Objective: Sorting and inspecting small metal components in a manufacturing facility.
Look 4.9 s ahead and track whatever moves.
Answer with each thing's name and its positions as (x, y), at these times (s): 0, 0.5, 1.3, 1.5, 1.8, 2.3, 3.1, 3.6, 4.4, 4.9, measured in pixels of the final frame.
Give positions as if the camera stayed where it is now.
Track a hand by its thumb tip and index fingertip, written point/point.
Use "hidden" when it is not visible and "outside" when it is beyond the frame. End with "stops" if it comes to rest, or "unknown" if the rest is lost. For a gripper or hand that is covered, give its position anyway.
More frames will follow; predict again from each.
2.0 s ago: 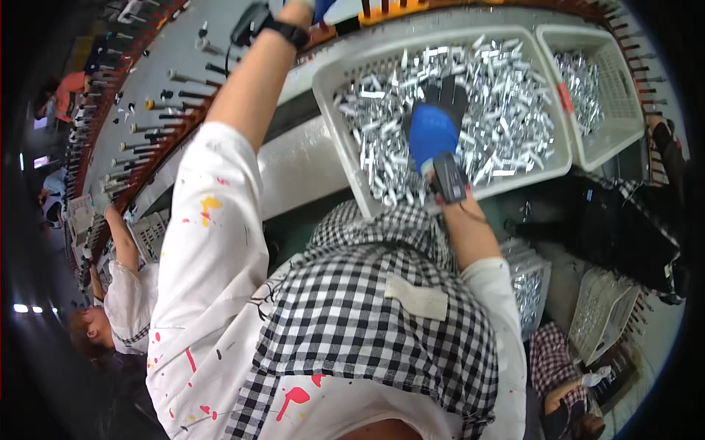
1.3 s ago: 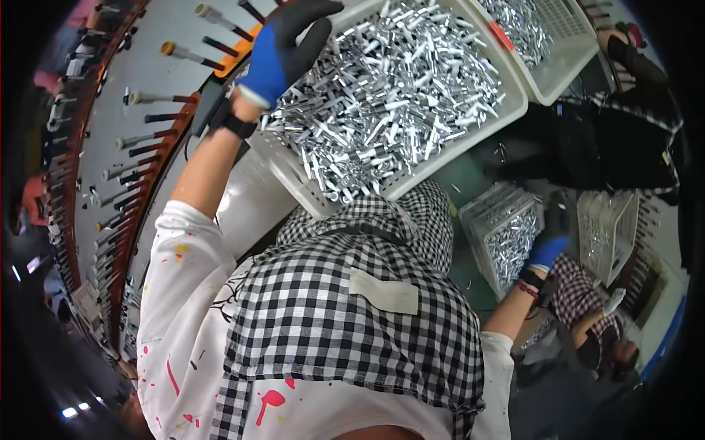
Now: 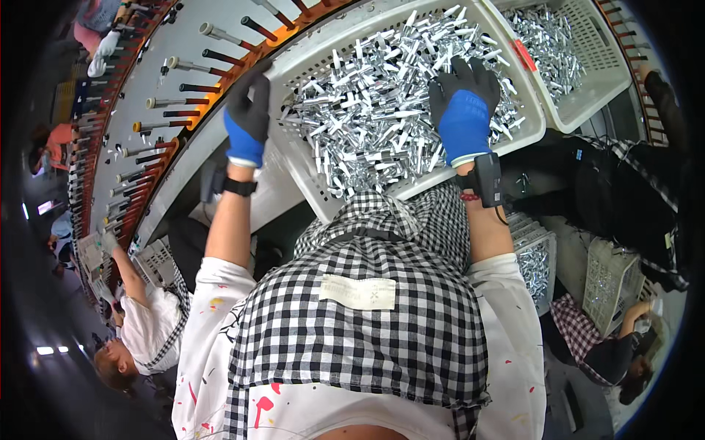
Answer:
silver tube with white tip: hidden hidden hidden hidden hidden hidden (465, 93) (555, 242) hidden hidden
left hand: (268, 79)/(270, 64) outside outside/(268, 14) (281, 6)/outside outside outside (437, 95)/(447, 116) outside outside outside
right hand: (434, 85)/(447, 79) (488, 137)/(492, 122) (558, 309)/(567, 297) (539, 170)/(546, 155) (386, 56)/(396, 43) (396, 69)/(406, 60) (502, 111)/(483, 78) (569, 256)/(574, 247) (523, 106)/(529, 87) (414, 47)/(430, 36)

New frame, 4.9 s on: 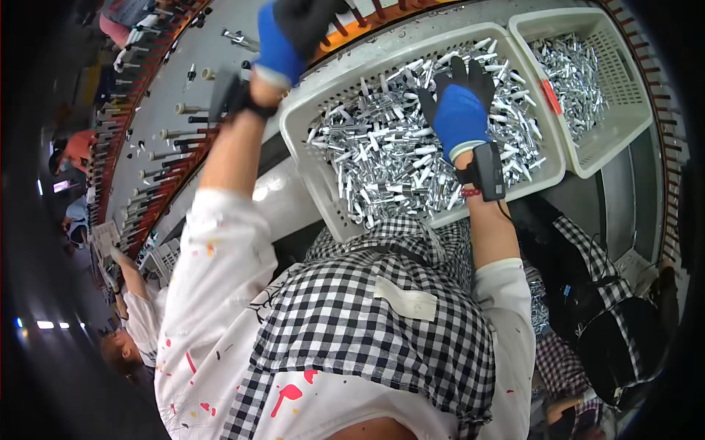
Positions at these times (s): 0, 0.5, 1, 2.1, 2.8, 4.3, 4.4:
silver tube with white tip: hidden (367, 118) (464, 104) hidden hidden hidden hidden
left hand: (336, 7)/(342, 13) (342, 88)/(363, 81) (405, 105)/(420, 96) outside outside outside (515, 82)/(518, 51)
right hand: (427, 93)/(442, 82) (421, 99)/(427, 81) (460, 120)/(469, 95) (537, 197)/(548, 180) (511, 151)/(512, 135) (510, 157)/(510, 140) (514, 160)/(515, 145)

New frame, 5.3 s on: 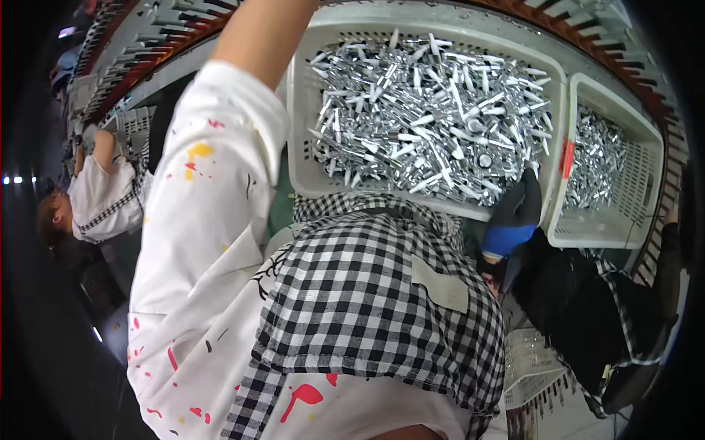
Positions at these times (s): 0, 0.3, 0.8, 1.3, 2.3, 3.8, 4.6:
right hand: (523, 186)/(531, 170) (524, 183)/(531, 170) (529, 200)/(536, 185) (533, 196)/(541, 182) (517, 158)/(530, 148) (472, 331)/(484, 322) (547, 140)/(553, 134)

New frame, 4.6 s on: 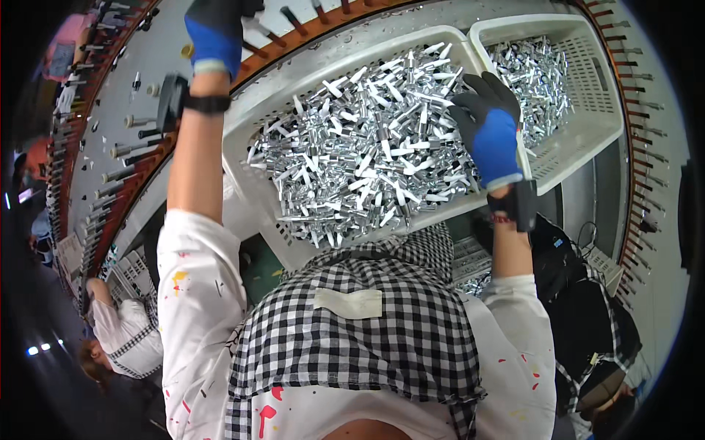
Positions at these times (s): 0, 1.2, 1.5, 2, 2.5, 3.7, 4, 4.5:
left hand: outside outside (246, 2)/outside outside outside outside outside outside
right hand: (456, 107)/(459, 97) (520, 305)/(527, 304) (511, 219)/(521, 208) (456, 135)/(457, 114) (467, 164)/(471, 153) (482, 164)/(485, 149) (430, 162)/(435, 140) (419, 163)/(421, 149)

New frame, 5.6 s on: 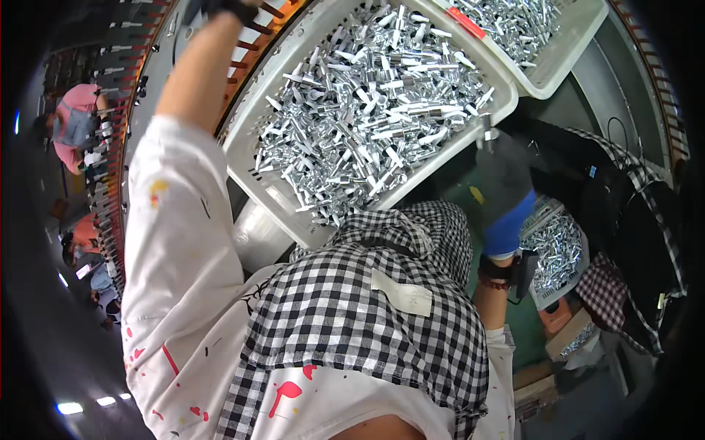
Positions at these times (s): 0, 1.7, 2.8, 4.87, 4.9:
left hand: outside (244, 37)/(249, 24) (203, 83)/(199, 69) (278, 164)/(260, 155) (279, 163)/(261, 154)
right hand: (483, 165)/(490, 140) (574, 300)/(577, 296) (476, 44)/(470, 27) (369, 132)/(356, 129) (371, 124)/(358, 121)

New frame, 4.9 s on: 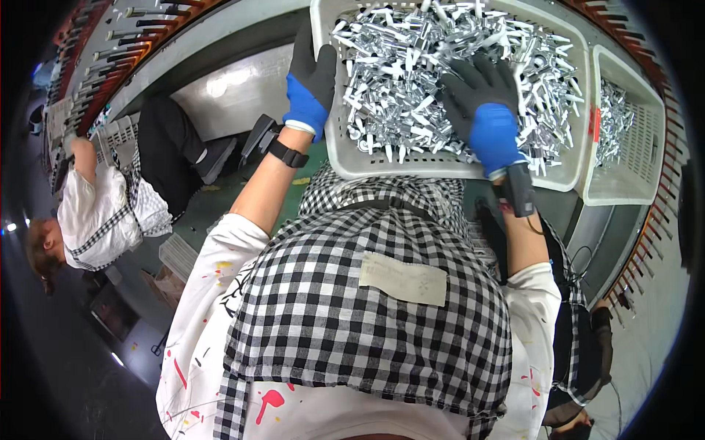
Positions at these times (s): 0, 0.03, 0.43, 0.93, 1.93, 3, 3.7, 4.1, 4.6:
shiny silver cap: hidden hidden hidden hidden hidden hidden outside (520, 64) hidden
left hand: (331, 49)/(313, 26) (332, 49)/(315, 26) (420, 59)/(438, 36) (386, 70)/(389, 52) (433, 109)/(444, 103) (421, 92)/(437, 89) outside outside outside
right hand: (446, 97)/(439, 84) (454, 93)/(447, 80) (464, 63)/(458, 45) (506, 58)/(508, 40) (534, 132)/(539, 118) (473, 57)/(472, 56) (481, 58)/(479, 59) (482, 56)/(482, 54) (478, 113)/(475, 110)

